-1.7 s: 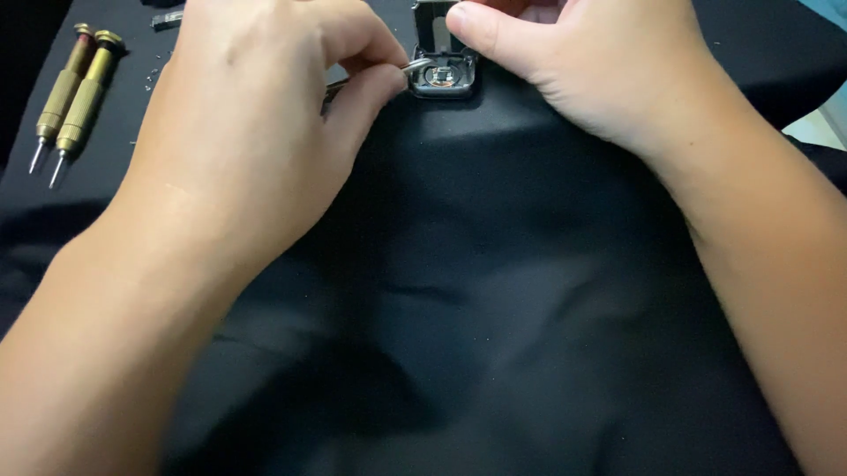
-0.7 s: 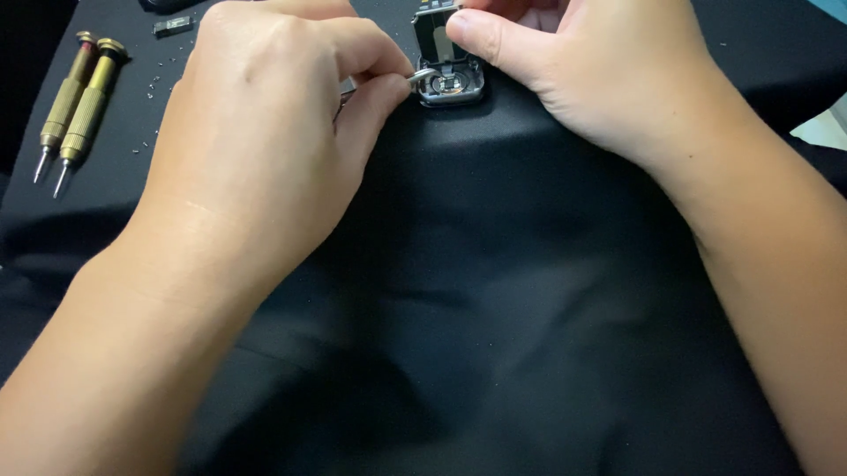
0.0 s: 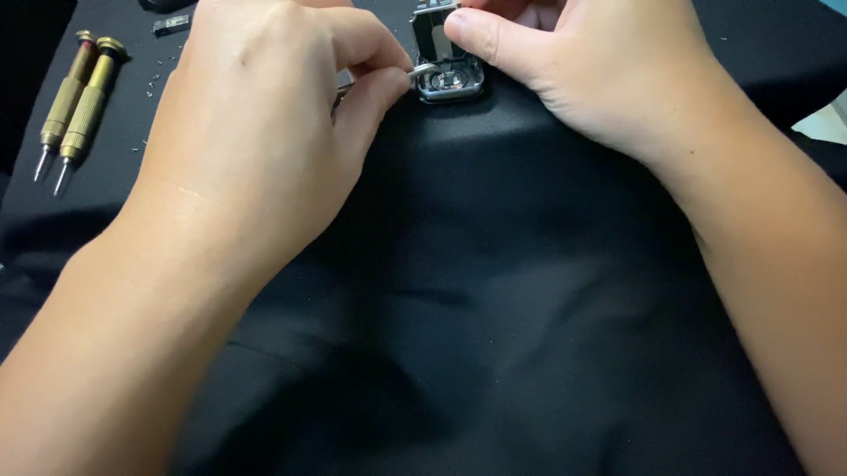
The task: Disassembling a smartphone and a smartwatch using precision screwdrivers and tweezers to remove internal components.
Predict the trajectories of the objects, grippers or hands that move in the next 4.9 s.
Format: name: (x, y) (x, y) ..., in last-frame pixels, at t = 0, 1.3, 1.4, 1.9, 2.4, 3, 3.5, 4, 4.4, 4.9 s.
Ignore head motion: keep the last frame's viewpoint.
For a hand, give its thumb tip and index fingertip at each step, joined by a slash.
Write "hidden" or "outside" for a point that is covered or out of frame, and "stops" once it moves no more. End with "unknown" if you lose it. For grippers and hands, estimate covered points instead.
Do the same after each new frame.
curved metal tweezers: (377, 79) (374, 78) (375, 77) (373, 77) (373, 75) (175, 11) (212, 13) (246, 16) (258, 39) (268, 32)
left hand: (400, 69)/(396, 88) (401, 69)/(401, 84) (398, 70)/(397, 85) (400, 67)/(394, 92) (399, 64)/(404, 84) (222, 10)/(190, 9) (248, 8)/(227, 6) (252, 11)/(229, 55) (257, 32)/(237, 92) (265, 33)/(235, 88)
right hand: (458, 24)/(468, 18) (461, 29)/(476, 22) (461, 28)/(475, 21) (458, 31)/(467, 7) (458, 30)/(470, 13) (460, 32)/(479, 20) (459, 31)/(477, 19) (341, 11)/outside (306, 58)/(327, 55) (308, 72)/(326, 59)

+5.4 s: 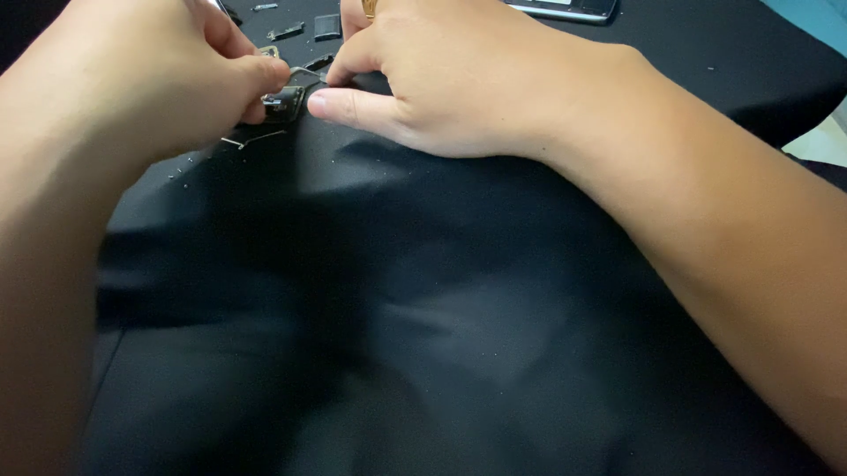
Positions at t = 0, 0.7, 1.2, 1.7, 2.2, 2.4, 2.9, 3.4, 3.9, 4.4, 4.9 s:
curved metal tweezers: (285, 73) (293, 88) (360, 94) (396, 112) (398, 114) (393, 108) (394, 106) (401, 113) (388, 110) (397, 112) (400, 112)
tiny metal cover plate: (323, 79) (350, 80) (413, 89) (442, 109) (444, 109) (441, 115) stops
left hand: (282, 71)/(260, 121) (285, 88)/(291, 138) (352, 86)/(348, 147) (388, 104)/(391, 142) (389, 108)/(396, 149) (379, 103)/(392, 141) (389, 105)/(385, 132) (399, 111)/(391, 135) (405, 101)/(383, 125) (394, 107)/(395, 137) (400, 109)/(400, 137)
right hand: (319, 108)/(338, 85) (454, 87)/(434, 55) (455, 57)/(473, 61) (465, 84)/(453, 95) (428, 142)/(455, 107) (431, 146)/(456, 104) (425, 140)/(455, 121) stops

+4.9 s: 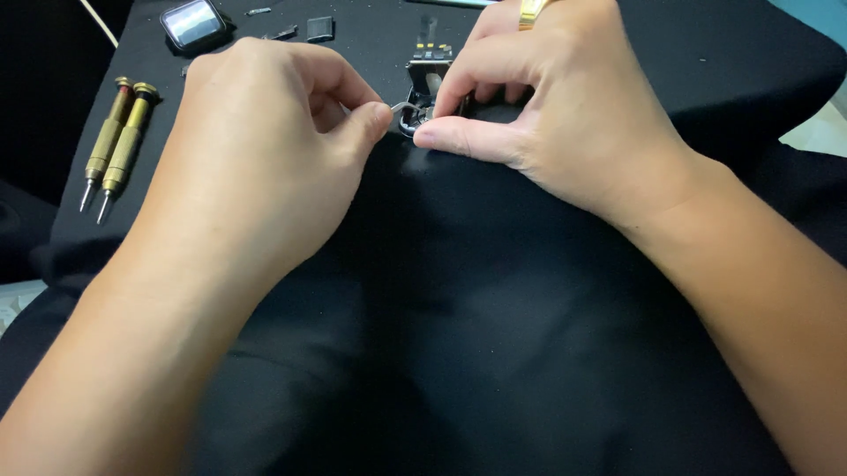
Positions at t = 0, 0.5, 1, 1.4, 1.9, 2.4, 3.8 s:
curved metal tweezers: (386, 111) (341, 69) (369, 49) (391, 62) (400, 61) (405, 88) (79, 74)
left hand: (386, 108)/(387, 136) (330, 67)/(320, 117) (426, 101)/(413, 66) (408, 94)/(374, 127) (415, 91)/(426, 45) (410, 115)/(391, 110) (94, 92)/(102, 130)
right hand: (411, 134)/(442, 121) (411, 136)/(445, 120) (421, 134)/(447, 45) (429, 146)/(454, 45) (437, 142)/(441, 50) (428, 146)/(444, 62) (423, 137)/(429, 126)

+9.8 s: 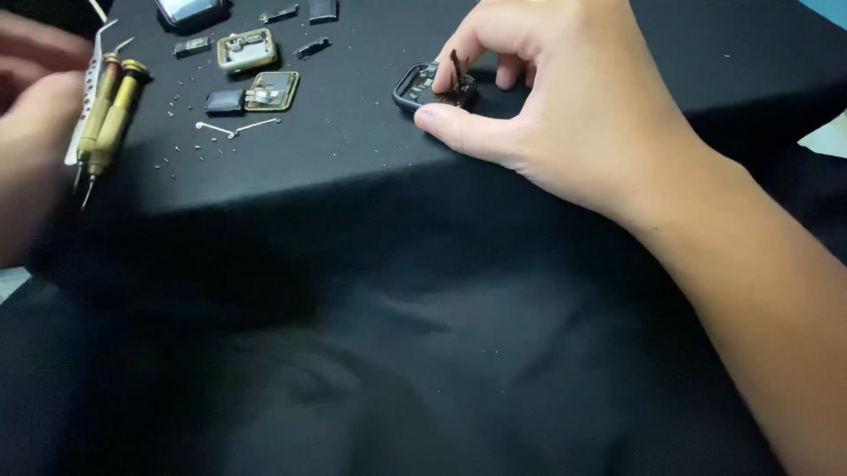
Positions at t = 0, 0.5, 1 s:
curved metal tweezers: (90, 87) (86, 86) (68, 86)
left hand: (91, 80)/(95, 82) (109, 67)/(92, 75) (76, 93)/(84, 89)

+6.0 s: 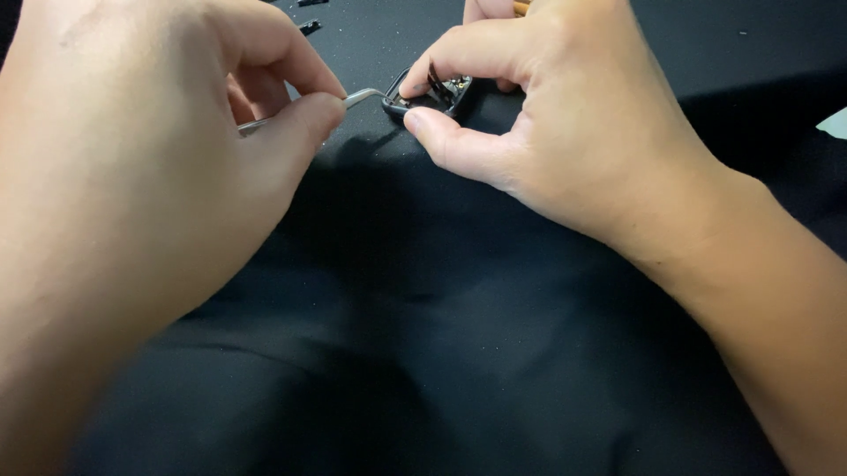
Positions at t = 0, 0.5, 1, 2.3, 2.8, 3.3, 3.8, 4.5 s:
curved metal tweezers: hidden hidden (9, 26) (90, 32) stops
brass screwdriver with red cap: hidden hidden (81, 121) (89, 112) (80, 109) (66, 105) (39, 97) (88, 101)
right hand: (407, 108)/(411, 89) (418, 117)/(406, 94) (425, 128)/(406, 113) (431, 121)/(411, 111) (436, 120)/(415, 108) (437, 121)/(411, 107) (431, 121)/(409, 106) (423, 113)/(412, 110)

